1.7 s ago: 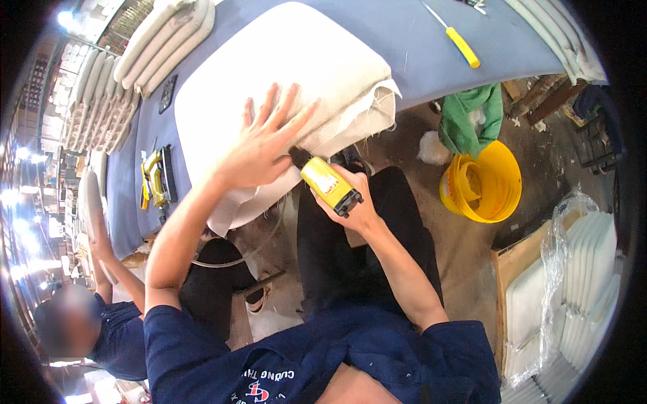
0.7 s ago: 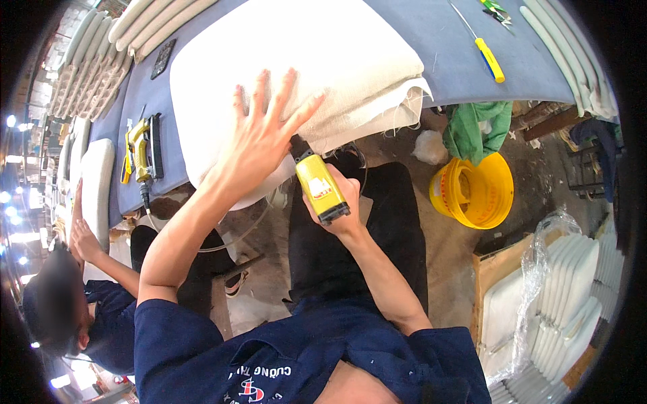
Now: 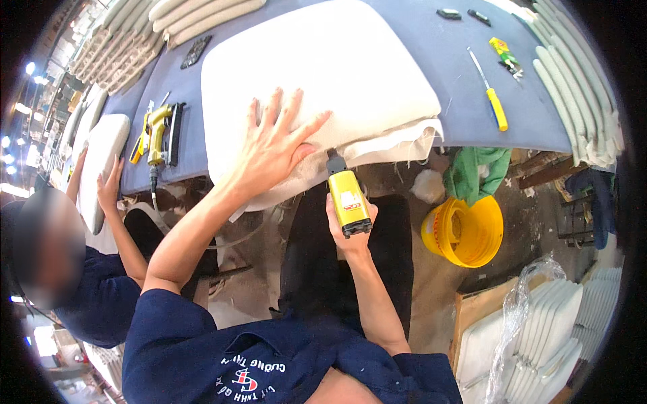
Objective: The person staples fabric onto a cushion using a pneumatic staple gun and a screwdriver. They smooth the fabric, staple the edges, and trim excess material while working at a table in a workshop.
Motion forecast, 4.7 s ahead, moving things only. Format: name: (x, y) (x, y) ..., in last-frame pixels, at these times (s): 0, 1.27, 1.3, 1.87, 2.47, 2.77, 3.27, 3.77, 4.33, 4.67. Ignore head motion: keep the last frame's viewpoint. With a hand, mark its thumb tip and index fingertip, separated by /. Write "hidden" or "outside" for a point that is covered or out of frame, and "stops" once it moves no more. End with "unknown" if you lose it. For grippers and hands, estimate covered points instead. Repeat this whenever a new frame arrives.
white fabric-covered seat cushion: (315, 91) (295, 102) (295, 102) (295, 102) (289, 109) (291, 97) (297, 88) (295, 87) (290, 104) (294, 108)
yellow pneumatic staple gun with orange connector: (347, 198) (445, 78) (444, 72) stops
long yellow-handled screwdriver: (491, 97) (491, 97) (491, 97) (479, 165) (385, 188) (381, 192) (353, 117) (379, 158) (374, 181) (371, 173)
left hand: (313, 147)/(327, 112) (335, 250)/(345, 220) (331, 263)/(342, 235) (261, 183)/(237, 145) (303, 170)/(267, 131) (305, 170)/(272, 134) (309, 162)/(278, 126) (308, 157)/(278, 125) (301, 166)/(268, 131) (300, 162)/(270, 131)
right hand: (327, 199)/(335, 186) (448, 68)/(458, 63) (449, 71)/(458, 69) (480, 192)/(488, 149) (432, 216)/(415, 183) (438, 226)/(417, 195) (389, 122)/(384, 88) (437, 179)/(419, 146) (440, 205)/(413, 171) (436, 194)/(407, 163)

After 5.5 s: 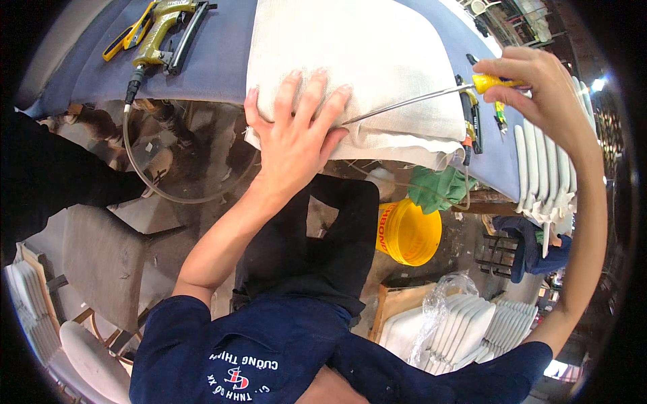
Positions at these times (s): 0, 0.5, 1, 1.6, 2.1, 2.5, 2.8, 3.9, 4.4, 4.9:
white fabric-covered seat cushion: (352, 73) (357, 75) (360, 67) (376, 72) (377, 67) (380, 69) (388, 70) (386, 65) (378, 64) (368, 63)
long yellow-handled screwdriver: (445, 92) (445, 104) (458, 91) (454, 111) (438, 202) (527, 188) (506, 134) (499, 147) stops
left hand: (339, 131)/(347, 95) (327, 125)/(347, 95) (330, 132)/(347, 100) (317, 141)/(334, 107) (297, 151)/(333, 111) (294, 149)/(331, 114) (297, 148)/(334, 117) (317, 147)/(322, 134) (320, 145)/(320, 129) (309, 150)/(318, 138)
right hand: (491, 97)/(488, 78) (491, 89)/(490, 62) (486, 83)/(474, 66) (458, 98)/(453, 85) (442, 175)/(441, 167) (512, 187)/(514, 181) (494, 148)/(499, 143) (501, 139)/(505, 131) (478, 65)/(472, 56) (281, 263)/(284, 243)

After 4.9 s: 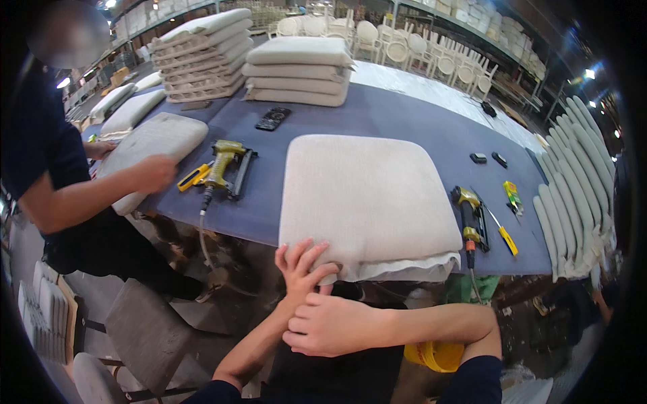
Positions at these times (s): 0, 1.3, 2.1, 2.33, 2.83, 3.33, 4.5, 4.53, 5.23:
white fabric-covered seat cushion: (366, 207) (355, 205) (368, 204) (361, 205) (360, 213) (353, 207) (360, 199) (362, 197) (379, 197)
left hand: (326, 279)/(332, 270) (316, 248)/(320, 223) (301, 240)/(313, 228) (266, 222)/(265, 194) (285, 165)/(290, 151) (312, 198)/(322, 186) (301, 214)/(313, 199) (302, 214)/(314, 199) (327, 245)/(318, 219)
right hand: (295, 351)/(299, 339) (373, 196)/(373, 188) (416, 211)/(418, 198) (414, 208)/(415, 196) (415, 204)/(409, 193) (493, 191)/(488, 193) (437, 207)/(427, 208) (435, 207)/(426, 207) (387, 218)/(392, 200)

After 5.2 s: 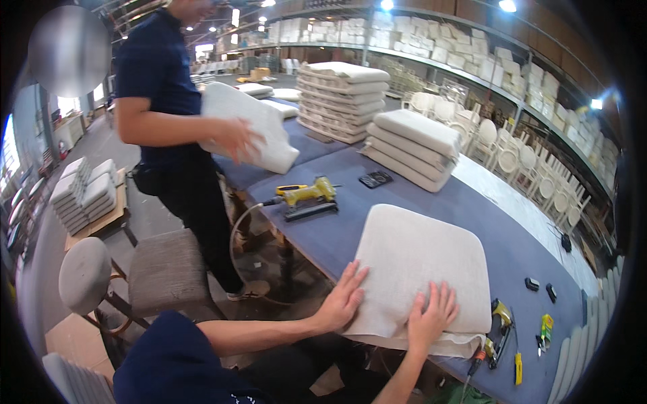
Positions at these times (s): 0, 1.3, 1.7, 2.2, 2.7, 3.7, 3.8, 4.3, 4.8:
white fabric-covered seat cushion: (423, 275) (399, 288) (402, 283) (401, 287) (397, 290) (419, 286) (418, 286) (417, 282) (410, 298)
yellow pneumatic staple gun with orange connector: (498, 328) (498, 328) (498, 328) (498, 328) (498, 328) (498, 328) (498, 328) (510, 339) (362, 386)
left hand: (362, 292)/(367, 269) (339, 337)/(330, 339) (335, 339)/(328, 339) (341, 343)/(334, 342) (344, 311)/(358, 290) (337, 321)/(375, 310) (338, 321)/(376, 310) (353, 318)/(386, 305) (374, 326)/(401, 312)
right hand: (421, 297)/(433, 285) (368, 323)/(372, 288) (400, 343)/(401, 342) (360, 319)/(359, 321) (348, 321)/(356, 317) (397, 343)/(402, 348) (474, 334)/(481, 332) (504, 340)/(521, 334) (350, 377)/(370, 366)

